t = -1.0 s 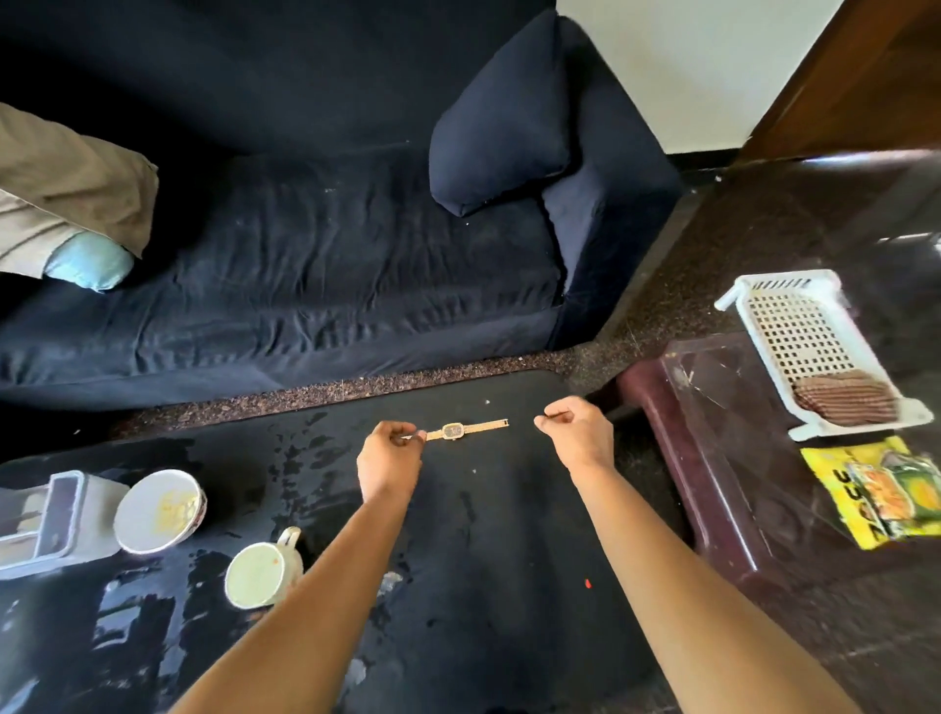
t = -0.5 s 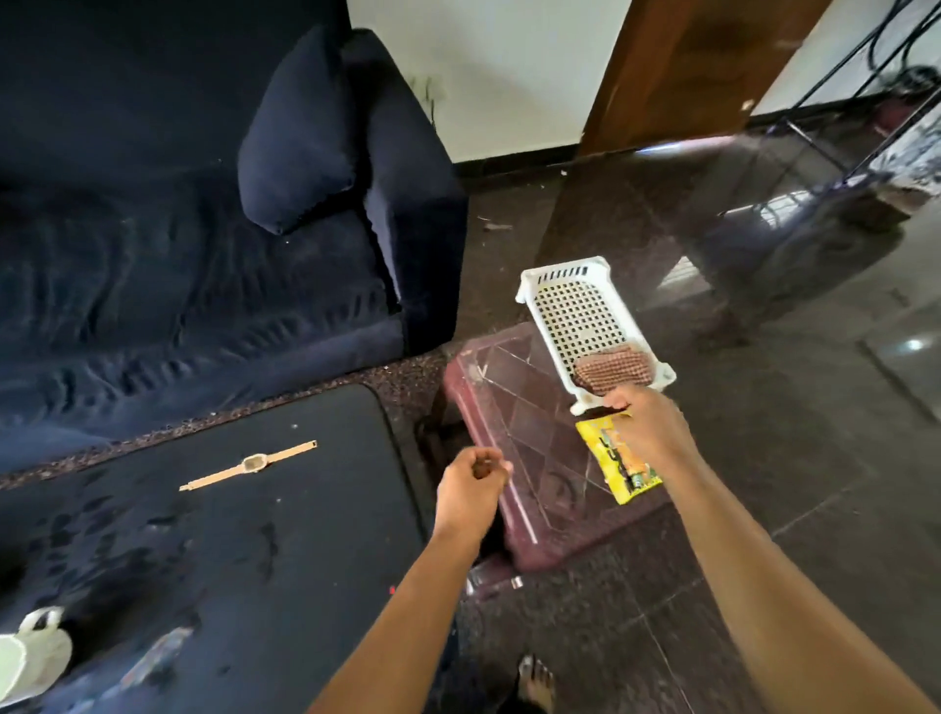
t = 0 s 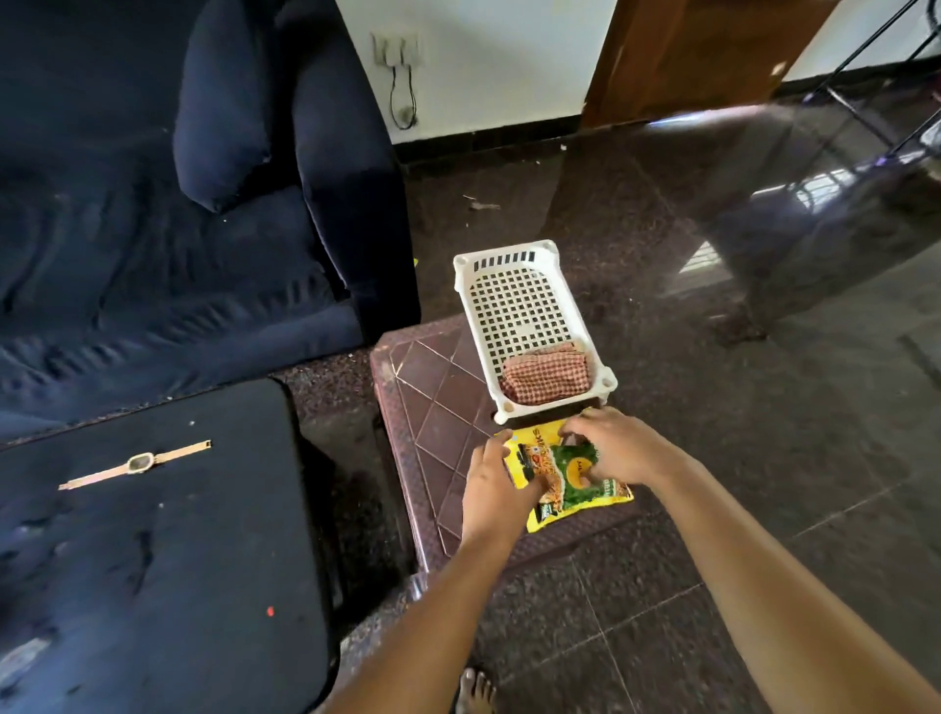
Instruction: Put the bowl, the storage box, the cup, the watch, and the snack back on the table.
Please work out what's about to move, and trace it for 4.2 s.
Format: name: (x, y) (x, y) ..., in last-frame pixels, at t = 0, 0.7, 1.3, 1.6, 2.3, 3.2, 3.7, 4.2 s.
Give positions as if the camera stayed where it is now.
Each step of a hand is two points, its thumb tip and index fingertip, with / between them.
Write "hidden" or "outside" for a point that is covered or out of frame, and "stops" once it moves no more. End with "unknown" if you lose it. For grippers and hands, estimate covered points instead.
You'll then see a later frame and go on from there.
green snack packet: (570, 471) (498, 471) (408, 515) (195, 583) (5, 652) (10, 651) (21, 648) (28, 646)
yellow soya chunks packet: (541, 474) (572, 471) (520, 495) (334, 550) (146, 622) (143, 595) stops
left hand: (552, 474)/(512, 432) (501, 465)/(498, 466) (417, 499)/(420, 495) (196, 573)/(220, 556) (6, 628)/outside (34, 654)/(39, 607) (46, 636)/(56, 599) (55, 644)/(52, 593)
right hand: (582, 479)/(563, 427) (572, 453)/(555, 422) (518, 499)/(519, 468) (318, 569)/(336, 513) (125, 620)/(162, 600) (105, 628)/(127, 564) (97, 625)/(138, 564) (95, 624)/(150, 568)

